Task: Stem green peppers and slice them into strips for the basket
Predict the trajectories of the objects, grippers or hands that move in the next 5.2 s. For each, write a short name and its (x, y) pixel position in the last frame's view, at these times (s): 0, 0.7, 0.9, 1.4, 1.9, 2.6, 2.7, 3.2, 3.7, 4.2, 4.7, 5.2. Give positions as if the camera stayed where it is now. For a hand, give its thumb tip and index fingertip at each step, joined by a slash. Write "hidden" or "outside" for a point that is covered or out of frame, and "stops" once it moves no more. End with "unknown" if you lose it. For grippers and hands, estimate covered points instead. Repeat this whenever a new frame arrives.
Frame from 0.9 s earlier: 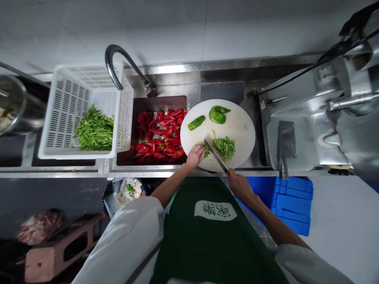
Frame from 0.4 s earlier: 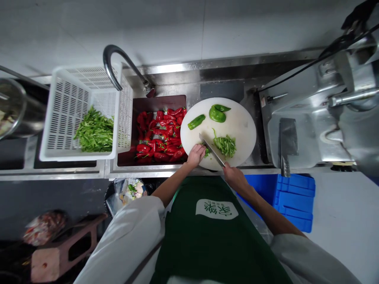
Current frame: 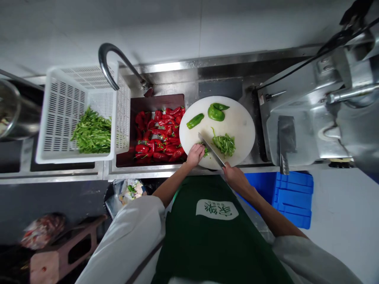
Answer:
steel kitchen knife: (213, 151) (210, 153) (213, 153) (208, 151) (206, 151) (203, 147) (209, 147) (206, 152) (201, 146) (202, 148) (210, 149) (208, 150)
left hand: (205, 150)/(206, 149) (204, 152)/(205, 150) (204, 152)/(205, 151) (203, 152)/(205, 151) (202, 153)/(204, 152) (200, 155)/(203, 153) (201, 155)/(203, 153) (202, 154)/(204, 154) (199, 152)/(201, 151) (197, 153)/(200, 152) (199, 151)/(201, 149) (194, 142)/(195, 142)
right hand: (223, 169)/(224, 170) (219, 167)/(220, 168) (221, 169)/(222, 170) (218, 169)/(219, 170) (216, 169)/(218, 170) (212, 163)/(213, 164) (217, 163)/(219, 164) (217, 169)/(218, 170) (212, 163)/(213, 164) (212, 164)/(213, 165) (219, 165)/(221, 166) (216, 166)/(218, 167)

